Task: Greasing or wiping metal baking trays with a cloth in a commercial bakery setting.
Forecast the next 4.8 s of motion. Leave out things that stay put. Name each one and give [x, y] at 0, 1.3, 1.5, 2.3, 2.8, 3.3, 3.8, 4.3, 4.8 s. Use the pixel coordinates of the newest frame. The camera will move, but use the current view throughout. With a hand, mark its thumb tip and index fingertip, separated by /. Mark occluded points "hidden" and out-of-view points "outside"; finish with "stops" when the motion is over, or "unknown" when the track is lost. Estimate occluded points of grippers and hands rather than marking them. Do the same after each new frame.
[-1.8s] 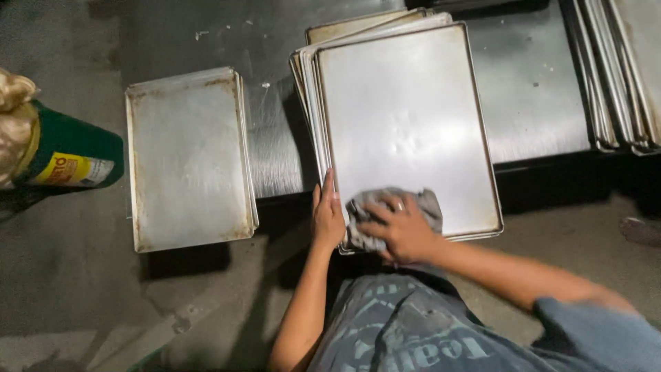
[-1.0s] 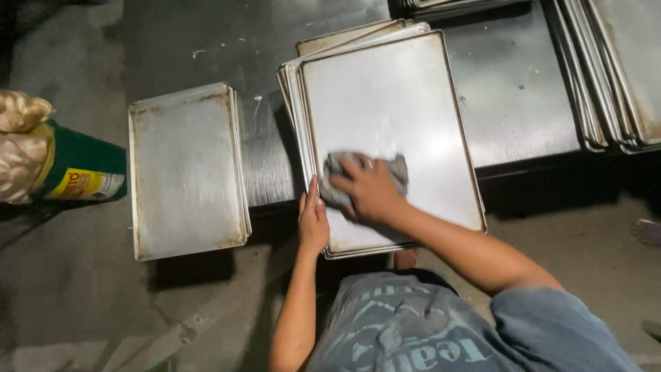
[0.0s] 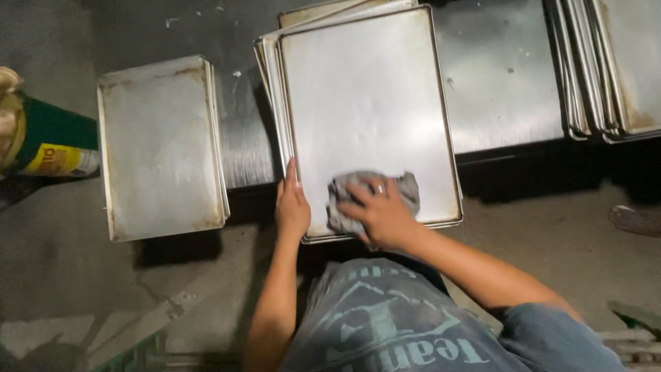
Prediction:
gray wiping cloth: [372, 204] [432, 72] [437, 37] [429, 189] [407, 171] [406, 167] [404, 168] [360, 110] [360, 204]
left hand: [298, 188]/[292, 162] [304, 192]/[300, 169] [306, 194]/[302, 169] [305, 185]/[300, 160] [311, 187]/[307, 164] [313, 186]/[306, 164] [313, 182]/[308, 159] stops
right hand: [360, 225]/[341, 200] [406, 90]/[402, 60] [410, 51]/[409, 21] [402, 214]/[393, 185] [375, 190]/[374, 163] [377, 188]/[372, 163] [375, 187]/[369, 161] [345, 133]/[331, 107] [345, 223]/[326, 198]

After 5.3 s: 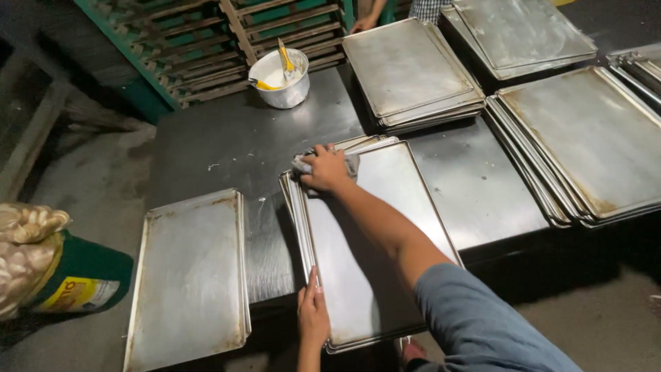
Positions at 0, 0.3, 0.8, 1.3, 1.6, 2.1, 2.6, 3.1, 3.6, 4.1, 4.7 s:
gray wiping cloth: [324, 168] [352, 263] [386, 198] [412, 242] [443, 312] [459, 323] [456, 317] [511, 326] [483, 301] [458, 237] [412, 243]
silver metal baking tray: [378, 238] [378, 238] [378, 238] [378, 238] [378, 238] [378, 238] [375, 238] [389, 235] [299, 232] [370, 265] [381, 265]
left hand: [319, 289]/[313, 269] [314, 290]/[309, 270] [311, 290]/[307, 271] [312, 288]/[308, 268] [316, 283]/[311, 261] [314, 280]/[309, 260] [310, 279]/[306, 261] [396, 360]/[385, 292] [293, 348]/[292, 324] [324, 341]/[306, 313] [346, 355]/[361, 362]
right hand: [304, 185]/[299, 164] [341, 287]/[324, 261] [372, 219]/[363, 198] [392, 260]/[387, 231] [424, 329]/[415, 294] [443, 326]/[461, 279] [448, 310]/[458, 280] [511, 320]/[486, 286] [499, 292]/[480, 266] [455, 236]/[461, 218] [387, 265]/[386, 230]

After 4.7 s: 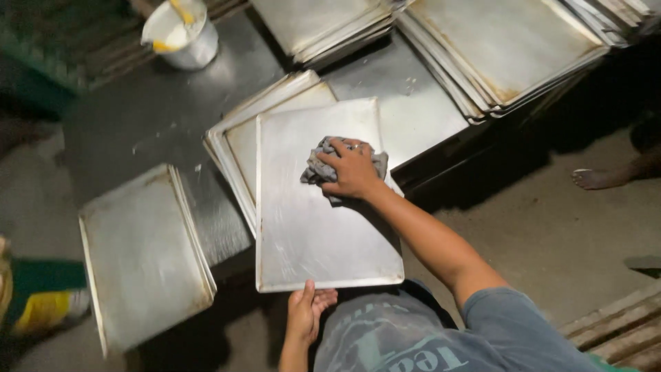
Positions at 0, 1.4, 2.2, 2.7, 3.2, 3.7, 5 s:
gray wiping cloth: [344, 167] [286, 207] [274, 161] [286, 246] [294, 209] [267, 138] [309, 224]
right hand: [325, 194]/[316, 161] [262, 236]/[262, 214] [255, 184]/[248, 169] [278, 273]/[261, 258] [280, 234]/[268, 217] [249, 166]/[240, 147] [298, 254]/[281, 235]

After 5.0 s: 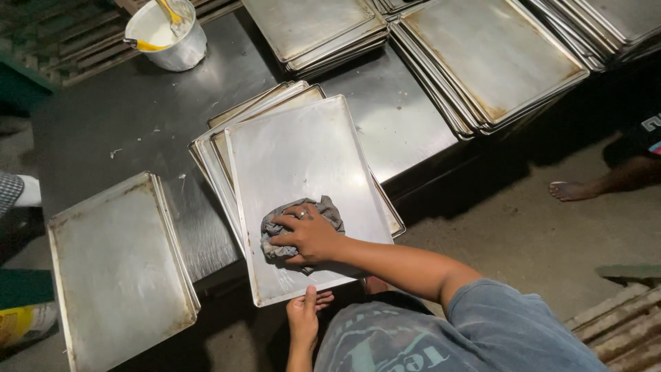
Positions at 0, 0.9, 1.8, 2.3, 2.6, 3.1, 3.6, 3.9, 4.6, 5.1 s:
gray wiping cloth: [302, 231] [303, 233] [288, 145] [289, 153] [290, 160] [297, 170] [299, 169] [298, 170] [290, 175] [281, 215]
right hand: [290, 263]/[273, 243] [290, 264]/[274, 244] [270, 161]/[262, 142] [269, 167]/[262, 149] [276, 176]/[268, 155] [276, 189]/[269, 167] [276, 188]/[270, 166] [276, 189]/[269, 167] [273, 193]/[264, 172] [273, 234]/[254, 216]

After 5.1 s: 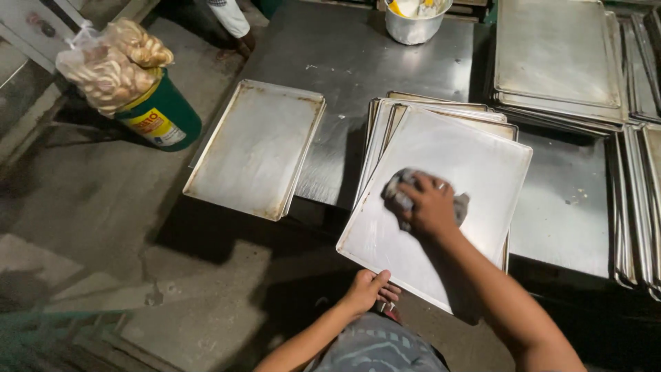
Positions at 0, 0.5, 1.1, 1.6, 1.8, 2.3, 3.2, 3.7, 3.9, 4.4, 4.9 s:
gray wiping cloth: [421, 200] [436, 198] [519, 155] [444, 238] [454, 272] [549, 157] [491, 294] [394, 252] [401, 235] [440, 131] [430, 125]
silver metal baking tray: [439, 207] [438, 190] [453, 196] [444, 194] [451, 195] [439, 187] [449, 184] [448, 187] [450, 189] [452, 197] [436, 198]
left hand: [387, 271]/[395, 283] [386, 267]/[396, 282] [392, 267]/[400, 280] [389, 269]/[396, 274] [393, 267]/[400, 271] [387, 263]/[397, 269] [363, 237]/[363, 246] [358, 240]/[361, 246] [359, 246]/[357, 254] [354, 251]/[359, 261] [348, 256]/[356, 259]
right hand: [402, 210]/[401, 184] [412, 214]/[416, 186] [486, 163]/[494, 140] [425, 254]/[422, 222] [440, 291]/[432, 256] [527, 157]/[523, 149] [457, 295]/[464, 268] [366, 256]/[368, 247] [378, 239]/[376, 225] [420, 125]/[418, 122] [416, 125]/[413, 118]

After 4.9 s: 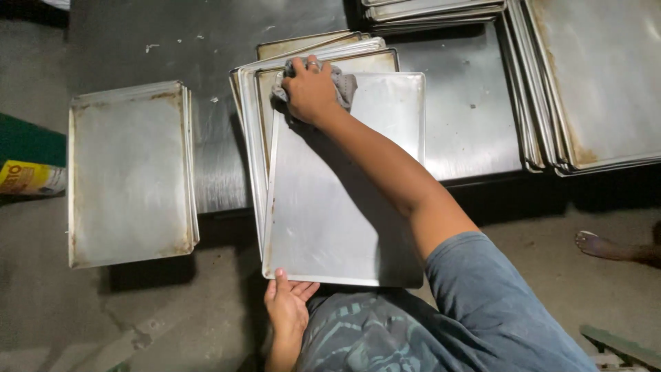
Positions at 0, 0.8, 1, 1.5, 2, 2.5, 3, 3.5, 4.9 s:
gray wiping cloth: [314, 88] [391, 287] [373, 262] [444, 206] [380, 203] [337, 207] [332, 196] [286, 188] [351, 236]
silver metal baking tray: [347, 176] [339, 176] [339, 193] [264, 202] [92, 228] [113, 176] [105, 178] stops
left hand: [279, 271]/[291, 266] [266, 265]/[281, 256] [249, 269]/[271, 257] [185, 292]/[198, 261] [64, 305]/[76, 276] [86, 244]/[109, 238] [235, 223]/[223, 198] [253, 204]/[244, 178] [245, 202]/[239, 177]
right hand: [296, 95]/[292, 86] [371, 310]/[359, 279] [364, 278]/[351, 254] [440, 205]/[448, 179] [377, 207]/[380, 188] [323, 215]/[320, 195] [327, 211]/[326, 184] [278, 212]/[253, 188] [341, 257]/[316, 233]

